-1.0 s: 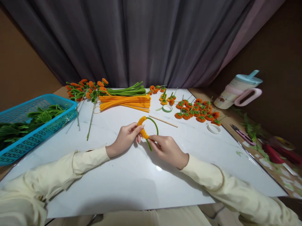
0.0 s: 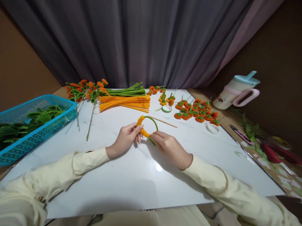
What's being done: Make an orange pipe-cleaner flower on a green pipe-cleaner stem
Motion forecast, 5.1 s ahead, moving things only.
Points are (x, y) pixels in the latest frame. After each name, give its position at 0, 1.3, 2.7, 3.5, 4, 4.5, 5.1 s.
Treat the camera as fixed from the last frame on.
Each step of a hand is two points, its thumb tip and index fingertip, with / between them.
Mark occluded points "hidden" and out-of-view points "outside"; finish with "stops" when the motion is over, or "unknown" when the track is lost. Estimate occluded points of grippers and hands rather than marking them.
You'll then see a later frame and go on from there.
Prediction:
orange pipe-cleaner flower on green stem: (144, 128) (145, 129) (144, 129) (143, 131) (143, 131) (143, 136) (147, 142)
left hand: (144, 126)/(141, 134) (145, 124)/(144, 134) (143, 123)/(142, 133) (143, 125)/(141, 134) (143, 125)/(140, 134) (146, 128)/(145, 134) (150, 134)/(148, 142)
right hand: (154, 139)/(150, 142) (150, 140)/(146, 144) (150, 141)/(145, 142) (150, 141)/(145, 141) (150, 141)/(147, 143) (155, 138)/(145, 132) (153, 139)/(149, 138)

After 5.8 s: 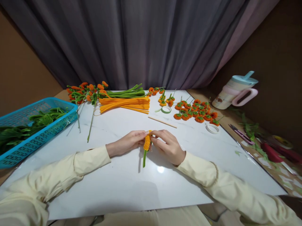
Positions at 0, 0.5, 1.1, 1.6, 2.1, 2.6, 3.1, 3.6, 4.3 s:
orange pipe-cleaner flower on green stem: (147, 143) (147, 142) (146, 140) (148, 136) (149, 136) (148, 137) (148, 137) (147, 138) (147, 140)
left hand: (150, 133)/(151, 141) (149, 133)/(147, 141) (149, 131)/(147, 138) (147, 139)/(150, 133) (144, 140)/(148, 134) (143, 140)/(149, 137) (144, 139)/(148, 134) (144, 140)/(147, 135) (148, 142)/(148, 136)
right hand: (155, 140)/(150, 141) (154, 141)/(147, 141) (154, 140)/(148, 141) (154, 136)/(150, 132) (153, 136)/(150, 135) (152, 139)/(149, 138) (152, 138)/(149, 136) (152, 139)/(147, 136) (154, 140)/(149, 140)

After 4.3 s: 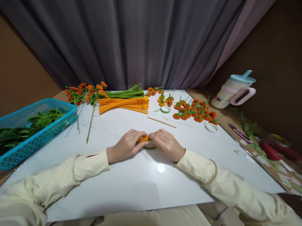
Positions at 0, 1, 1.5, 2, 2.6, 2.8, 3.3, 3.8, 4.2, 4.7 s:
orange pipe-cleaner flower on green stem: (146, 140) (145, 141) (147, 140) (148, 139) (146, 138) (146, 137) (144, 141) (147, 138) (149, 133) (150, 132)
left hand: (147, 143)/(148, 137) (147, 144)/(149, 142) (147, 143)/(148, 138) (146, 143)/(150, 138) (148, 141)/(150, 134) (148, 140)/(153, 134) (148, 136)/(152, 139) (150, 136)/(148, 144) (147, 137)/(141, 142) (148, 135)/(145, 136)
right hand: (153, 140)/(148, 140) (152, 139)/(147, 138) (152, 139)/(148, 136) (153, 138)/(148, 137) (151, 142)/(150, 140) (151, 140)/(150, 139) (151, 139)/(150, 139) (154, 136)/(154, 138) (159, 132)/(156, 137) (159, 132)/(157, 135)

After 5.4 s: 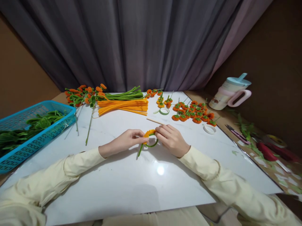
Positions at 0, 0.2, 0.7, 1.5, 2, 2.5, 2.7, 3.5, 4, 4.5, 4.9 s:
orange pipe-cleaner flower on green stem: (148, 136) (144, 144) (146, 139) (144, 139) (145, 136) (144, 143) (146, 136) (149, 136) (145, 139) stops
left hand: (150, 139)/(147, 143) (150, 140)/(146, 145) (149, 139)/(146, 141) (146, 134)/(149, 140) (145, 129)/(149, 134) (149, 134)/(148, 139) (149, 135)/(150, 133) (147, 135)/(149, 139) (149, 135)/(150, 137) (149, 142)/(150, 138) (149, 142)/(148, 139)
right hand: (157, 135)/(156, 138) (153, 142)/(152, 143) (161, 134)/(157, 139) (157, 136)/(152, 137) (160, 135)/(155, 138) (159, 137)/(154, 140) (160, 135)/(156, 138) (164, 132)/(154, 131) (160, 138)/(153, 137) (162, 136)/(156, 137) (165, 133)/(158, 134)

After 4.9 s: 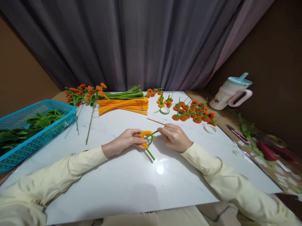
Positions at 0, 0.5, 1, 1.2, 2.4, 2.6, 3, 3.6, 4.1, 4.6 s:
left hand: (149, 142)/(148, 139) (147, 138)/(148, 136) (149, 140)/(149, 135) (148, 142)/(149, 130) (144, 133)/(143, 131) (143, 135)/(142, 131) (144, 140)/(143, 132) (143, 139)/(145, 136) (144, 139)/(144, 135) (143, 140)/(144, 140)
right hand: (165, 132)/(158, 134) (169, 127)/(164, 129) (153, 138)/(149, 133) (154, 136)/(152, 136) (151, 141)/(148, 140) (153, 139)/(150, 138) stops

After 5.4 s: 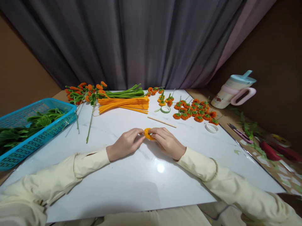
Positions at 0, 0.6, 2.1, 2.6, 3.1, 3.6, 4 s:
orange pipe-cleaner flower on green stem: (149, 134) (150, 134) (151, 138) stops
left hand: (144, 138)/(145, 135) (143, 137)/(146, 136) (143, 138)/(146, 140) (144, 143)/(147, 144) stops
right hand: (156, 138)/(150, 140) (157, 137)/(150, 140) (149, 146)/(148, 133) (148, 146)/(147, 137) stops

